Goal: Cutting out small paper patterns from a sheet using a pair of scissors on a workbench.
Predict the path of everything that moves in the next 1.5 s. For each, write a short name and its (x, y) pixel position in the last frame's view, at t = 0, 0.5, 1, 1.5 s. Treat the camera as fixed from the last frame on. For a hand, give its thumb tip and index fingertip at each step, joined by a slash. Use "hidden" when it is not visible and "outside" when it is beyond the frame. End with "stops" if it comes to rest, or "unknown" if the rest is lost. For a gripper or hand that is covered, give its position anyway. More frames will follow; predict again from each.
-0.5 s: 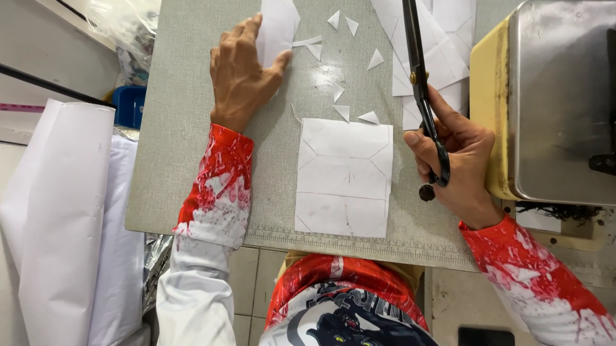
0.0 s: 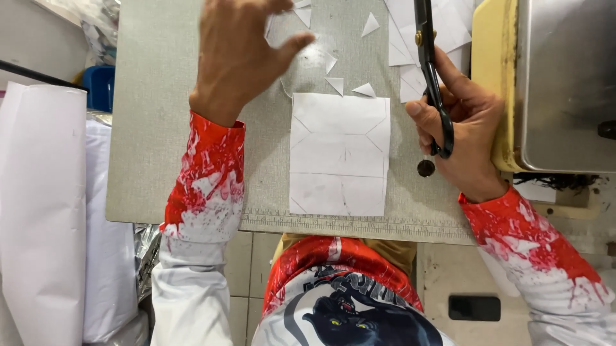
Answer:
large black scissors: (429, 65) (429, 81) (428, 88) (427, 90)
white paper sheet with drawn pattern lines: (339, 155) (337, 156) (327, 125) (326, 115)
cut-out white paper pattern piece: (249, 17) (236, 50) stops
left hand: (317, 38)/(294, 9) (376, 139)/(348, 118) (344, 158)/(351, 157) (331, 137)/(377, 124)

